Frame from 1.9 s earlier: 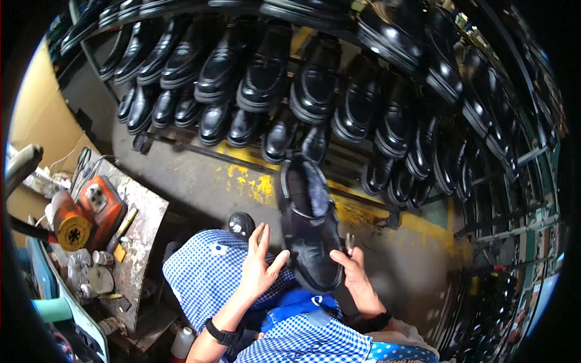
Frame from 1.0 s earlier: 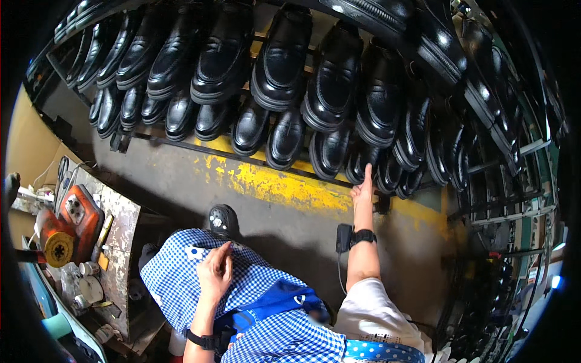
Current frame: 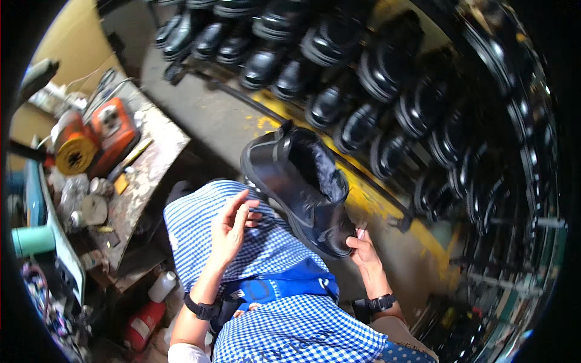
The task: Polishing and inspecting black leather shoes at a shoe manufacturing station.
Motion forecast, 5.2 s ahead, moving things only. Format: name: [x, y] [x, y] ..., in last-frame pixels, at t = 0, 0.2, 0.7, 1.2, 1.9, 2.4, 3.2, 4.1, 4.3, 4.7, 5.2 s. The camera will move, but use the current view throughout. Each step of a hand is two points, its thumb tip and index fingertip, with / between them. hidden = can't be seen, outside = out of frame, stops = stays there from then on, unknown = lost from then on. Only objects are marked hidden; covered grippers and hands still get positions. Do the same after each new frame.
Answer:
black leather shoe: [298, 191] [221, 192] [106, 239] [108, 298] [111, 299] [117, 294] [118, 292] [116, 296] [115, 298] [118, 292] [119, 288]
pink thread snips: [361, 232] [341, 208] [236, 179] [137, 194] [118, 200] stops
gray-tipped polishing brush: [132, 158] [132, 158] [132, 158] [132, 158] [128, 144] [143, 233] [159, 249] [152, 244] [146, 231] [154, 240] [161, 237]
left hand: [245, 207]/[247, 192] [193, 212]/[183, 195] [178, 263]/[166, 259] [141, 303]/[145, 294] [147, 289]/[152, 276] [148, 289]/[148, 272] [149, 288]/[147, 272] [152, 283]/[154, 269] [152, 284]/[153, 266] [151, 278]/[157, 254] [153, 273]/[156, 252]
right hand: [347, 241]/[341, 221] [314, 224]/[318, 189] [228, 207]/[218, 161] [145, 189]/[136, 180] [140, 147]/[135, 140] [158, 242]/[158, 238] [165, 241]/[161, 236] [163, 246]/[158, 238] [161, 242]/[157, 233] [165, 246]/[164, 239] [173, 242]/[173, 234]

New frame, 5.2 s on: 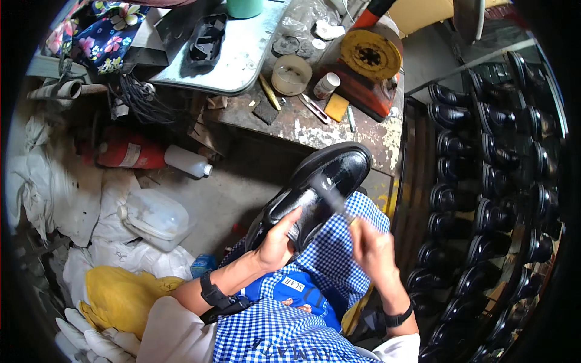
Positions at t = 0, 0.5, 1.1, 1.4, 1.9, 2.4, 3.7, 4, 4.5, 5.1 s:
black leather shoe: [307, 200] [318, 196] [365, 195] [369, 189] [387, 204] [398, 233] [399, 234] [401, 233] [395, 234] [420, 280]
gray-tipped polishing brush: [334, 200] [343, 193] [390, 197] [395, 186] [435, 207] [415, 268] [401, 267] [403, 264] [409, 253] [400, 302]
left hand: [299, 209]/[318, 201] [297, 204]/[322, 202] [334, 197]/[360, 195] [334, 191]/[357, 188] [353, 199]/[366, 196] [419, 211]/[398, 218] [418, 214]/[397, 219] [420, 214]/[400, 221] [414, 208]/[397, 211] [430, 270]/[407, 264]
right hand: [354, 226]/[358, 221] [363, 222]/[364, 217] [396, 231]/[402, 214] [396, 226]/[399, 210] [424, 237]/[433, 225] [410, 288]/[417, 279] [406, 286]/[412, 274] [409, 284]/[415, 274] [413, 279]/[417, 268] [388, 312]/[387, 294]

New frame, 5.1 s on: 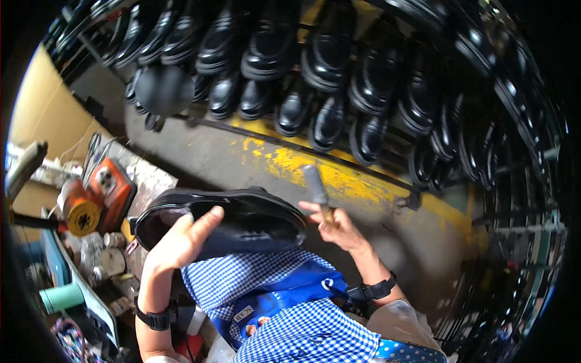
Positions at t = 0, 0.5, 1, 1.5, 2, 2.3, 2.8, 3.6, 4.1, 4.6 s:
black leather shoe: [227, 224] [401, 200] [396, 152] stops
black leather shoe: [422, 163] [422, 163] [422, 163] [422, 167] [407, 206] [345, 194] [246, 187] [194, 227] [220, 224] [323, 187]
gray-tipped polishing brush: [319, 195] [415, 244] [405, 163] [416, 206] [424, 248] [394, 224] [347, 191] [302, 194] [318, 200] [402, 201]
left hand: [217, 206]/[215, 229] [288, 220]/[292, 212] [235, 232]/[240, 231] [239, 233]/[243, 233] [241, 230]/[245, 229] [246, 225]/[252, 219] [226, 198]/[210, 190] [160, 242]/[161, 206] [186, 233]/[178, 195] [194, 214]/[204, 201]
right hand: [316, 227]/[307, 205] [394, 245]/[398, 243] [403, 169]/[396, 177] [429, 179]/[420, 184] [412, 251]/[405, 252] [382, 237]/[375, 239] [331, 217]/[322, 209] [297, 221]/[294, 179] [310, 226]/[314, 186] [374, 224]/[381, 200]

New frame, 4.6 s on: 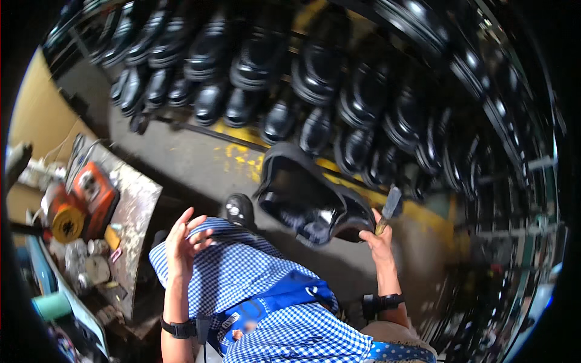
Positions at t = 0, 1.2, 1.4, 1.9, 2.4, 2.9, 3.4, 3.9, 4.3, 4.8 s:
black leather shoe: [310, 197] [226, 196] [229, 200] [225, 209] [233, 215] [302, 196] [411, 207] [407, 177] stops
black leather shoe: [419, 184] [419, 184] [419, 184] [419, 184] [419, 184] [419, 184] [419, 184] [419, 184] [433, 195] [409, 227]
gray-tipped polishing brush: [388, 211] [276, 195] [274, 210] [309, 163] [309, 167] [331, 220] [420, 230] [439, 208] [428, 233] [411, 262]
left hand: [182, 222]/[192, 209] [234, 236]/[209, 210] [234, 242]/[215, 211] [229, 248]/[219, 215] [233, 255]/[225, 222] [301, 259]/[268, 216] [236, 238]/[244, 225] [242, 244]/[249, 232] [283, 235]/[312, 215] unknown
right hand: [360, 234]/[367, 210] [305, 205]/[295, 193] [303, 219]/[291, 205] [328, 187]/[323, 172] [322, 194]/[322, 178] [326, 248]/[319, 241] [403, 231]/[408, 226] [429, 191]/[425, 199] [421, 205]/[428, 200] [400, 273]/[391, 273]

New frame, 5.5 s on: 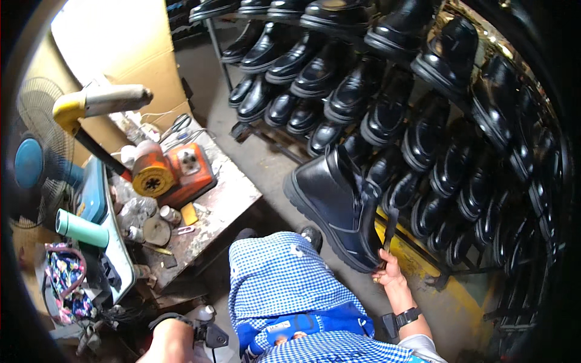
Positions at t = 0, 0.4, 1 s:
black leather shoe: [336, 207] [296, 201] [270, 226]
gray-tipped polishing brush: [389, 232] [359, 221] [325, 196]
right hand: [382, 252]/[379, 257] [356, 238]/[352, 249] [335, 221]/[331, 208]

